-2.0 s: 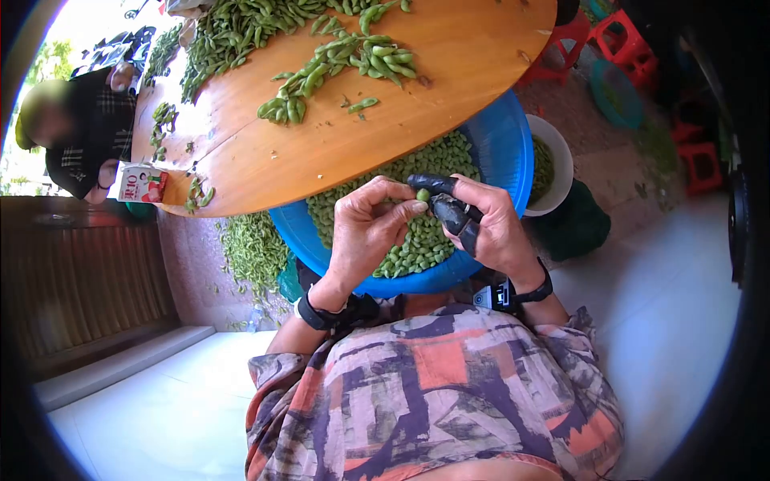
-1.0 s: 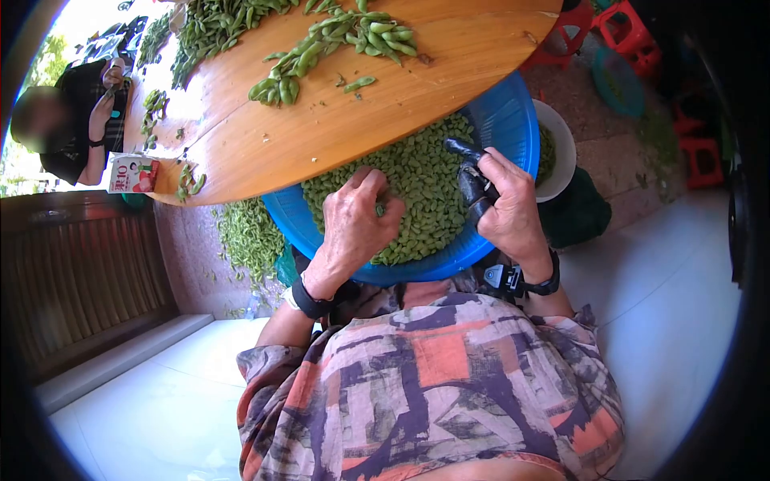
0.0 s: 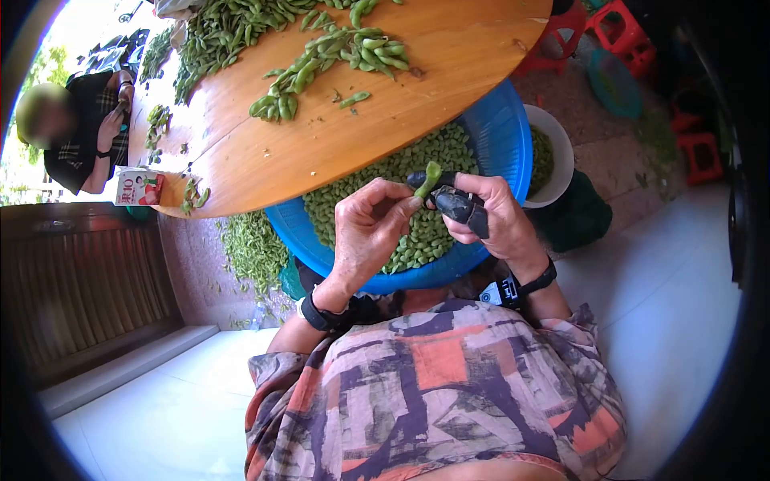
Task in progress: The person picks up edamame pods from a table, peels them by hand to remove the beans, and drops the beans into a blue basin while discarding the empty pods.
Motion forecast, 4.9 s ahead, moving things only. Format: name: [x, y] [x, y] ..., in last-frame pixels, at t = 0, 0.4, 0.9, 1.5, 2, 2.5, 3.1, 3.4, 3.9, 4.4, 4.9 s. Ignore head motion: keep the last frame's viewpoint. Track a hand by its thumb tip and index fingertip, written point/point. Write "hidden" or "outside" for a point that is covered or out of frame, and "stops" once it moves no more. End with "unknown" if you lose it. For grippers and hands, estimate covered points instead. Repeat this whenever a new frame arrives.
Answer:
green edamame pod: [428, 180] [433, 195] [406, 183] hidden hidden hidden hidden hidden hidden hidden hidden
green edamame pod: hidden hidden hidden hidden hidden [358, 150] [424, 186] [426, 188] [423, 196] [415, 186] [414, 190]
left hand: [414, 200]/[413, 204] [416, 213]/[427, 207] [404, 195]/[405, 190] [287, 124]/[285, 109] [284, 134]/[276, 129] [348, 176]/[345, 152] [413, 197]/[414, 193] [414, 198]/[410, 193] [429, 212]/[419, 212] [412, 188]/[417, 202] [403, 199]/[423, 196]
right hand: [450, 198]/[440, 211] [458, 205]/[437, 209] [428, 206]/[421, 194] [575, 170]/[571, 146] [564, 167]/[559, 132] [458, 183]/[450, 168] [447, 198]/[431, 197] [453, 198]/[440, 209] [444, 202]/[433, 207] [439, 207]/[433, 195] [442, 201]/[430, 186]

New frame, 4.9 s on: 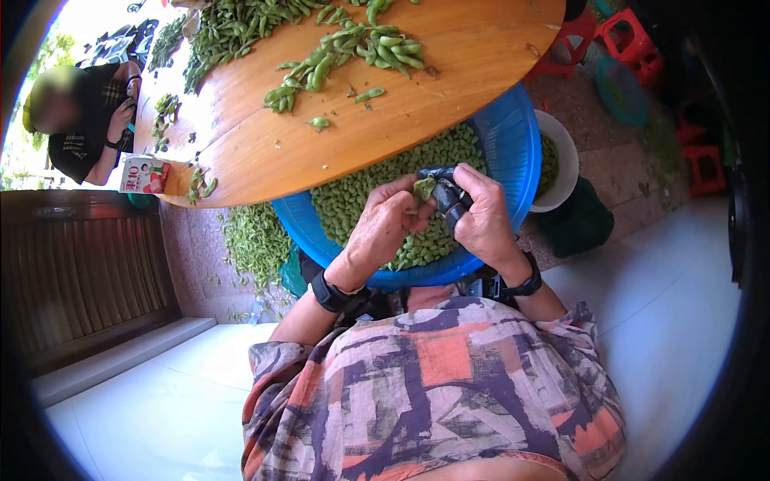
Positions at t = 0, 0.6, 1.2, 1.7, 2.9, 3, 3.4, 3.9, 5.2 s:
short green edamame pod: [318, 121] [321, 123] [420, 164] [434, 186] [509, 150] [515, 147] hidden hidden hidden
green edamame pod: hidden hidden hidden hidden hidden hidden hidden [307, 77] [469, 177]
left hand: [414, 197]/[433, 194] [310, 131]/[314, 117] [415, 172]/[417, 171] [421, 181]/[429, 185] [455, 183]/[464, 161] [451, 170]/[476, 133] [316, 81]/[308, 69] [323, 73]/[318, 59] [482, 191]/[464, 172]
right hand: [453, 199]/[441, 184] [585, 173]/[582, 137] [453, 177]/[435, 183] [463, 193]/[444, 198] [486, 151]/[477, 129] [532, 135]/[523, 133] [600, 160]/[603, 136] [543, 141]/[538, 117] [483, 188]/[477, 182]

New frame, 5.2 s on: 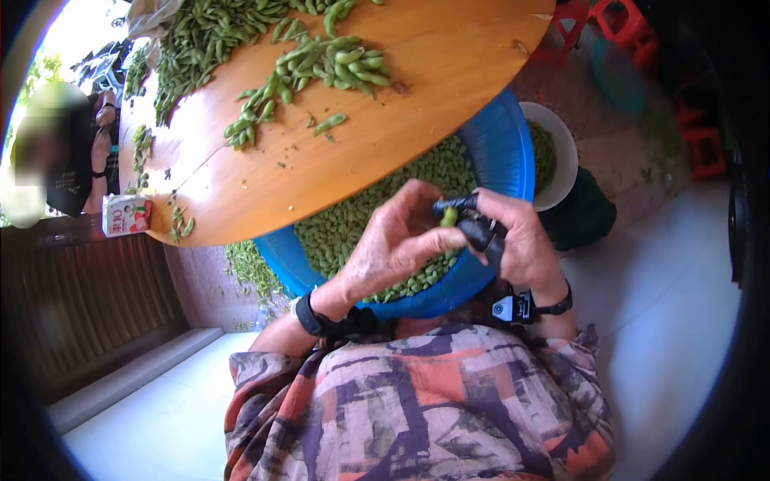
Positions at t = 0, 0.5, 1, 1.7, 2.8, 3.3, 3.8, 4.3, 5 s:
green edamame pod: [449, 216] [435, 224] hidden hidden hidden [411, 211] [402, 210] hidden hidden
left hand: [462, 236]/[446, 206] [427, 230]/[439, 206] [425, 206]/[437, 222] [423, 209]/[431, 214] [401, 210]/[424, 196] [407, 214]/[418, 213] [397, 228]/[409, 203] [424, 199]/[410, 142] [257, 189]/[232, 158]
right hand: [465, 230]/[459, 221] [481, 239]/[467, 216] [447, 207]/[440, 183] [452, 206]/[427, 172] [436, 242]/[421, 218] [431, 230]/[423, 217] [432, 228]/[421, 214] [600, 187]/[596, 162] [587, 206]/[580, 171]

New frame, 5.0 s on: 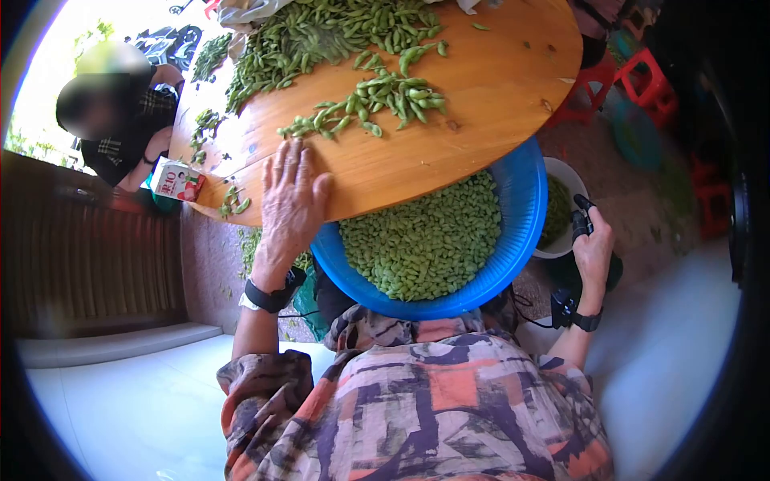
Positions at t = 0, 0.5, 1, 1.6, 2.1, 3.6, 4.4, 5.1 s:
small edamame pod: hidden [263, 128] [271, 129] [448, 227] [447, 246] hidden hidden hidden
left hand: [325, 180]/[308, 150] [356, 117]/[334, 95] [266, 128]/[261, 124] [445, 243]/[438, 235] [445, 254]/[434, 224] [284, 252]/[285, 246] [335, 168]/[330, 162] [427, 221]/[424, 216]
right hand: [586, 233]/[581, 205] [576, 234]/[568, 202] [574, 233]/[566, 204] [470, 235]/[455, 238] [472, 264]/[451, 247] [504, 225]/[499, 212] [506, 244]/[491, 215] [459, 245]/[453, 237]

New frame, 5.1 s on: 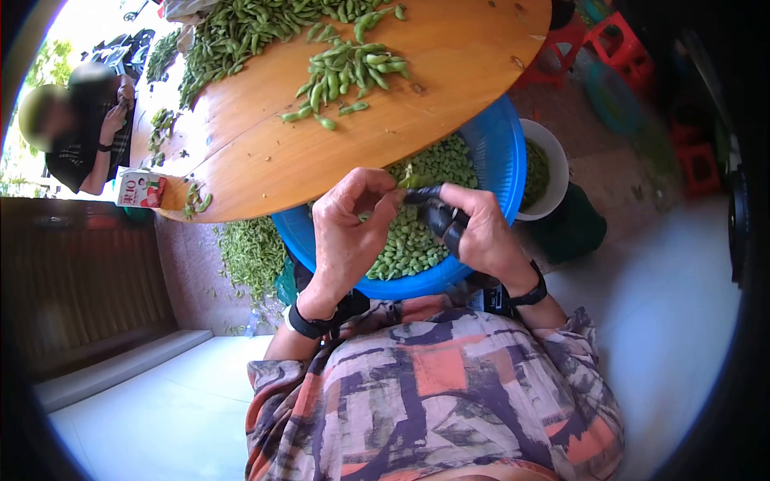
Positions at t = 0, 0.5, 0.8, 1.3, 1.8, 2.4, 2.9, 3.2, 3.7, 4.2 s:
sprig of joined edamame pods: [407, 177] [442, 177] [444, 201] [423, 209] [416, 228] [423, 195] [416, 191] [428, 201] [435, 208] [421, 201]
left hand: [397, 193]/[393, 189] [420, 215]/[412, 209] [415, 223]/[417, 198] [404, 223]/[405, 227] [415, 236]/[407, 236] [421, 207]/[434, 202] [412, 203]/[416, 200] [419, 210]/[422, 208] [417, 221]/[421, 222] [421, 216]/[420, 228]
right hand: [436, 216]/[427, 208] [453, 205]/[439, 219] [447, 230]/[435, 223] [460, 218]/[438, 191] [435, 229]/[422, 201] [454, 195]/[431, 163] [455, 207]/[442, 199] [445, 215]/[430, 207] [454, 209]/[441, 225] [439, 221]/[430, 220]

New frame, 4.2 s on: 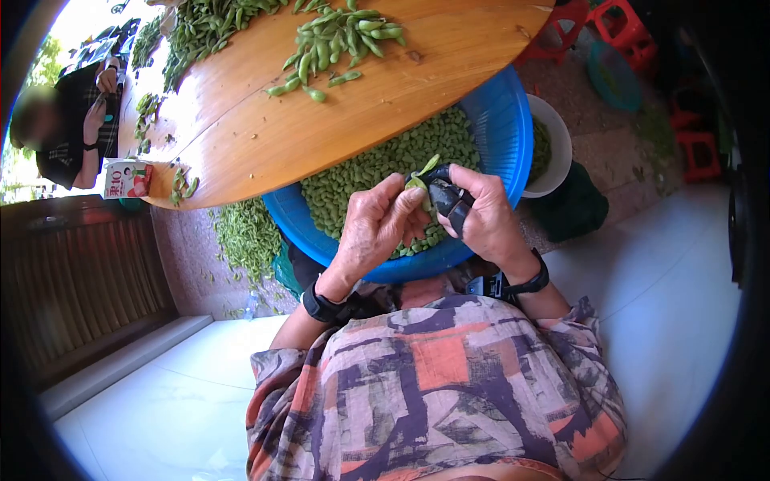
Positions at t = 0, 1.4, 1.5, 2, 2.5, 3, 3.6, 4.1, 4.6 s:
sprig of joined edamame pods: [421, 178] [426, 168] [430, 167] [420, 168] [423, 177] [562, 119] hidden hidden hidden
short plump edamame pod: [315, 94] [315, 94] [315, 94] [315, 94] [315, 94] [315, 94] [399, 152] [424, 170] [414, 187]
left hand: [420, 193]/[420, 206] [416, 180]/[420, 174] [416, 185]/[420, 182] [416, 189]/[420, 188] [419, 193]/[424, 198] [349, 162]/[367, 144] [393, 159]/[393, 153] [416, 179]/[412, 181] [413, 196]/[410, 207]
right hand: [441, 199]/[431, 198] [444, 183]/[433, 166] [445, 181]/[434, 168] [457, 197]/[447, 192] [459, 185]/[453, 203] [584, 168]/[578, 140] [476, 177]/[451, 160] [449, 194]/[429, 179] [454, 196]/[439, 179]

